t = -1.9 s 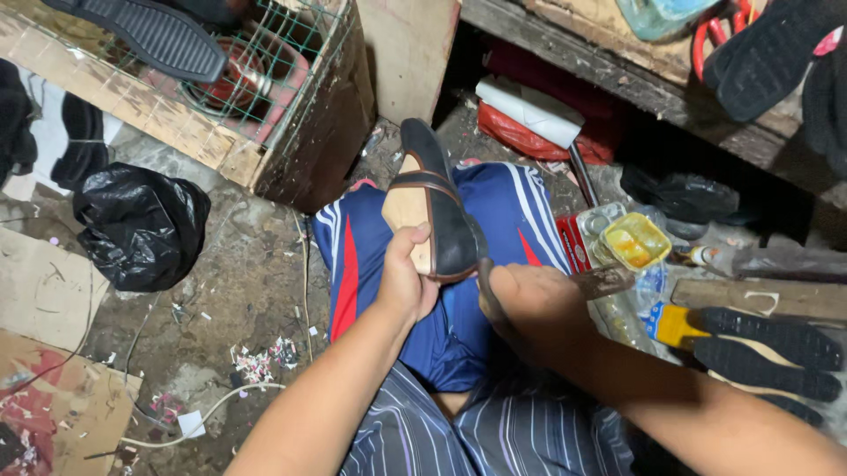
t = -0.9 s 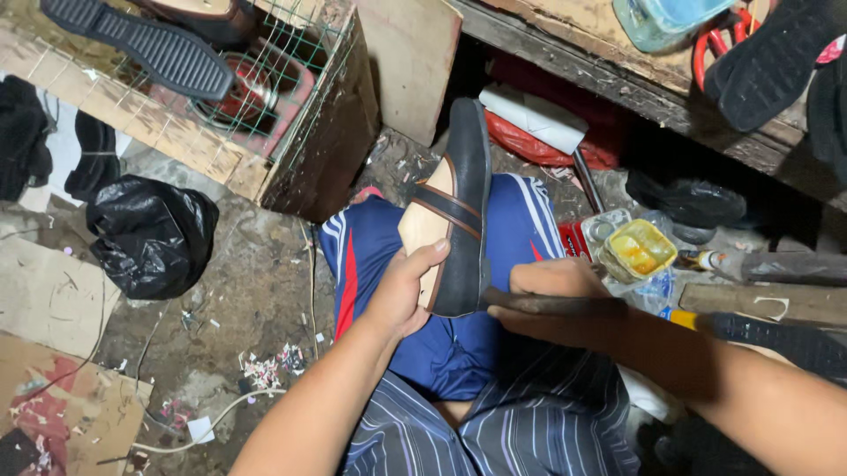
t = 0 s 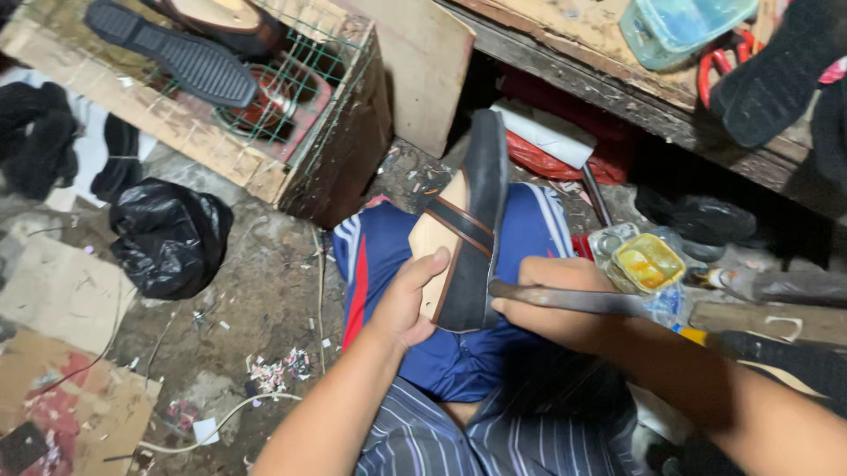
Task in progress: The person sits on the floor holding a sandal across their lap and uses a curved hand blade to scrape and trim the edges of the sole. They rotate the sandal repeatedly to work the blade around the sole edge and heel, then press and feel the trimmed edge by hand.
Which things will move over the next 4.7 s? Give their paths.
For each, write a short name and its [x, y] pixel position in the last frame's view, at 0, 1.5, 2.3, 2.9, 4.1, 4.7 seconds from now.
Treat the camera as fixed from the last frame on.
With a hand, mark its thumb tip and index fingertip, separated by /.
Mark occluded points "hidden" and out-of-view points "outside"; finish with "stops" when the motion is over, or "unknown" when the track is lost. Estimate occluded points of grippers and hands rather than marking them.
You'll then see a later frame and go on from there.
black sandal with brown-edged strap on a wooden last: [467, 225] [450, 314] [445, 260] [441, 260] [451, 275] [436, 271]
cobbler's hammer with curved metal head and wooden handle: [569, 300] [529, 340] [549, 301] stops
left hand: [447, 242]/[485, 232] [397, 304]/[443, 301] [385, 320]/[368, 260] [391, 321]/[367, 258] [439, 355]/[394, 276] [397, 322]/[368, 259]
right hand: [504, 306]/[527, 305] [494, 382]/[495, 328] [401, 319]/[396, 285] [388, 322]/[392, 286] [429, 354]/[445, 314] [443, 314]/[446, 264]

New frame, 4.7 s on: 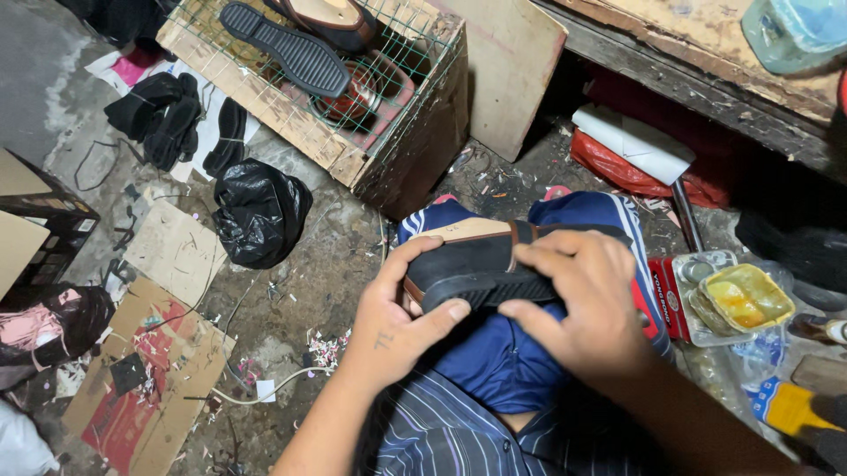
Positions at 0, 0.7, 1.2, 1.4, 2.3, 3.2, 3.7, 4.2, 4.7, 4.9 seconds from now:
black sandal with brown-edged strap on a wooden last: [510, 264] [492, 260] [530, 250] [537, 264] [503, 214] [490, 239] [484, 252] [493, 248] [481, 289] [439, 284]
cobbler's hammer with curved metal head and wooden handle: [641, 321] [609, 343] [588, 358] [666, 375] [542, 290] hidden hidden [547, 259] [686, 165] [627, 143]
left hand: [463, 310]/[442, 244] [437, 275]/[428, 239] [485, 296]/[467, 242] [491, 301]/[473, 255] [458, 272]/[446, 223] unknown
right hand: [511, 310]/[522, 258] [514, 277]/[528, 227] [590, 404]/[595, 353] [585, 377]/[585, 348] [513, 283]/[504, 252] unknown

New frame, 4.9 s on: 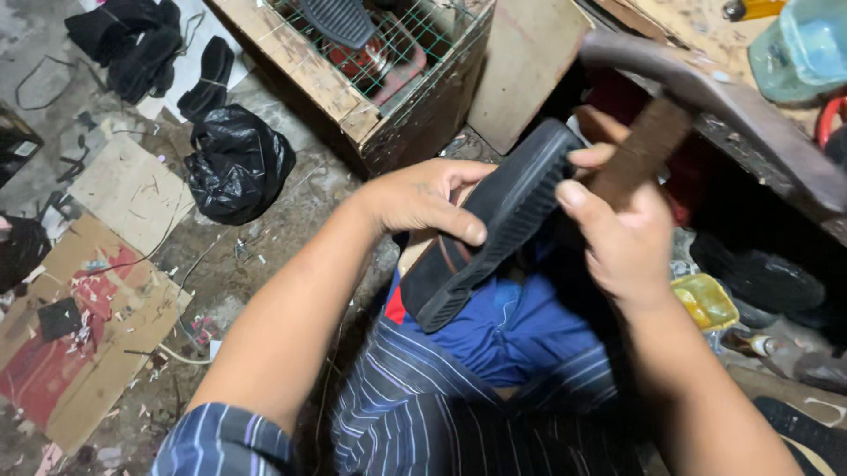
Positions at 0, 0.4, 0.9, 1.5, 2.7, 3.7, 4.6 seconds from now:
black sandal with brown-edged strap on a wooden last: [487, 227] [441, 251] [437, 245] [436, 247] [452, 257] [452, 250] [441, 257]
cobbler's hammer with curved metal head and wooden handle: [655, 132] [560, 268] [545, 270] [528, 214] [543, 238] [561, 180] [541, 275]
left hand: [479, 237]/[519, 180] [437, 227]/[441, 197] [442, 209]/[436, 181] [420, 196]/[417, 169] [446, 164]/[461, 188] [442, 160]/[460, 163] [407, 147]/[441, 157]
right hand: [571, 199]/[587, 163] [524, 271]/[523, 269] [496, 277]/[507, 279] [472, 264]/[495, 260] [493, 240]/[509, 250] [500, 198]/[514, 211] [481, 280]/[497, 281]

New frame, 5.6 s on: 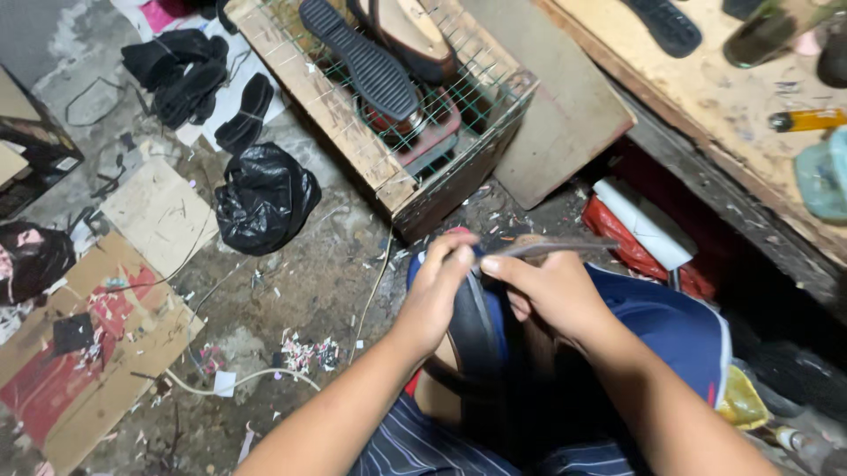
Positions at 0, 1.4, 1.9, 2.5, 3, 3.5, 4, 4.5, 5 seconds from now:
black sandal with brown-edged strap on a wooden last: [471, 331] [521, 385] [437, 344] [513, 347] [534, 359] [536, 342] [535, 347] [552, 372] [566, 355]
cobbler's hammer with curved metal head and wooden handle: [545, 250] outside outside [634, 440] [733, 434] [669, 349] [609, 307] [628, 402] [668, 424]
left hand: [467, 260]/[472, 243] outside/[497, 419] [424, 340]/[480, 362] [495, 373]/[529, 416] [504, 289]/[474, 264] [506, 271]/[478, 243] [491, 282]/[464, 251] [507, 350]/[471, 320] [513, 326]/[477, 298]
right hand: [493, 263]/[498, 273] outside/[604, 429] outside [582, 438]/[624, 413] [665, 440]/[663, 424] [607, 378]/[612, 369] [566, 349]/[574, 331] outside/[632, 455] outside/[685, 470]

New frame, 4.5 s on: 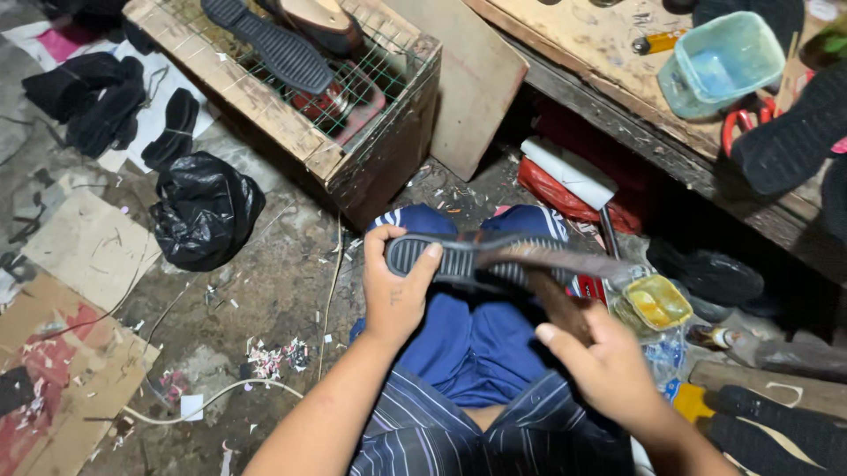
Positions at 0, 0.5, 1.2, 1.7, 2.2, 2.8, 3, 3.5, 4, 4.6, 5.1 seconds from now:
black sandal with brown-edged strap on a wooden last: [476, 262] [486, 246] [491, 247] [494, 245] [495, 253] [511, 253] [502, 253] stops
cobbler's hammer with curved metal head and wooden handle: [549, 284] [564, 268] [519, 273] [500, 273] [478, 273] [620, 339] [648, 305] [584, 294] [814, 333] [636, 312] [639, 259]
left hand: [435, 250]/[402, 233] [438, 229]/[405, 215] [440, 232]/[413, 210] [443, 275]/[430, 224] [440, 279]/[430, 227] [468, 274]/[479, 234] [464, 273]/[480, 232] [507, 264]/[531, 211] [502, 265]/[542, 215] [502, 271]/[539, 218] [503, 266]/[526, 219]
right hand: [557, 344]/[560, 328] [566, 328]/[583, 303] [537, 322]/[555, 302] [605, 351]/[597, 322] [527, 327]/[529, 306] [579, 346]/[588, 307] [593, 360]/[617, 354] [610, 370]/[621, 356] [680, 399]/[682, 385] [642, 363]/[654, 355] [640, 339]/[645, 331]

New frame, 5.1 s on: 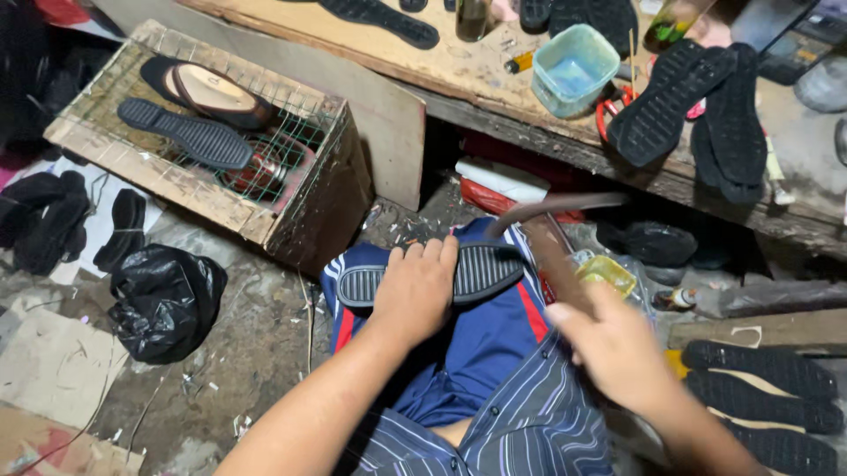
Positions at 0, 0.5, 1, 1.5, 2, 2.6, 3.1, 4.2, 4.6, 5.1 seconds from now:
black sandal with brown-edged strap on a wooden last: [431, 276] [434, 282] [430, 273] [430, 271] [431, 271] [392, 288] [369, 339] [370, 322] [353, 316] [324, 274]
cobbler's hammer with curved metal head and wooden handle: [549, 249] [514, 277] [480, 262] [657, 362] [651, 185] [584, 285] [432, 269] [446, 269] [449, 260] [490, 305]
left hand: [438, 283]/[446, 237] [387, 275]/[354, 225] [370, 260]/[363, 254] [372, 261]/[365, 255] [387, 306]/[368, 254] [354, 311]/[334, 259] [348, 274]/[355, 271] [343, 243]/[348, 273] [345, 291]/[349, 244] [346, 313]/[329, 218]
right hand: [566, 319]/[574, 311] [531, 328]/[549, 327] [509, 325]/[524, 322] [515, 356]/[509, 333] [496, 328]/[503, 308] [521, 319]/[514, 297] [412, 294]/[419, 298] [424, 304]/[424, 305] [435, 291]/[428, 280] [423, 313]/[448, 287]

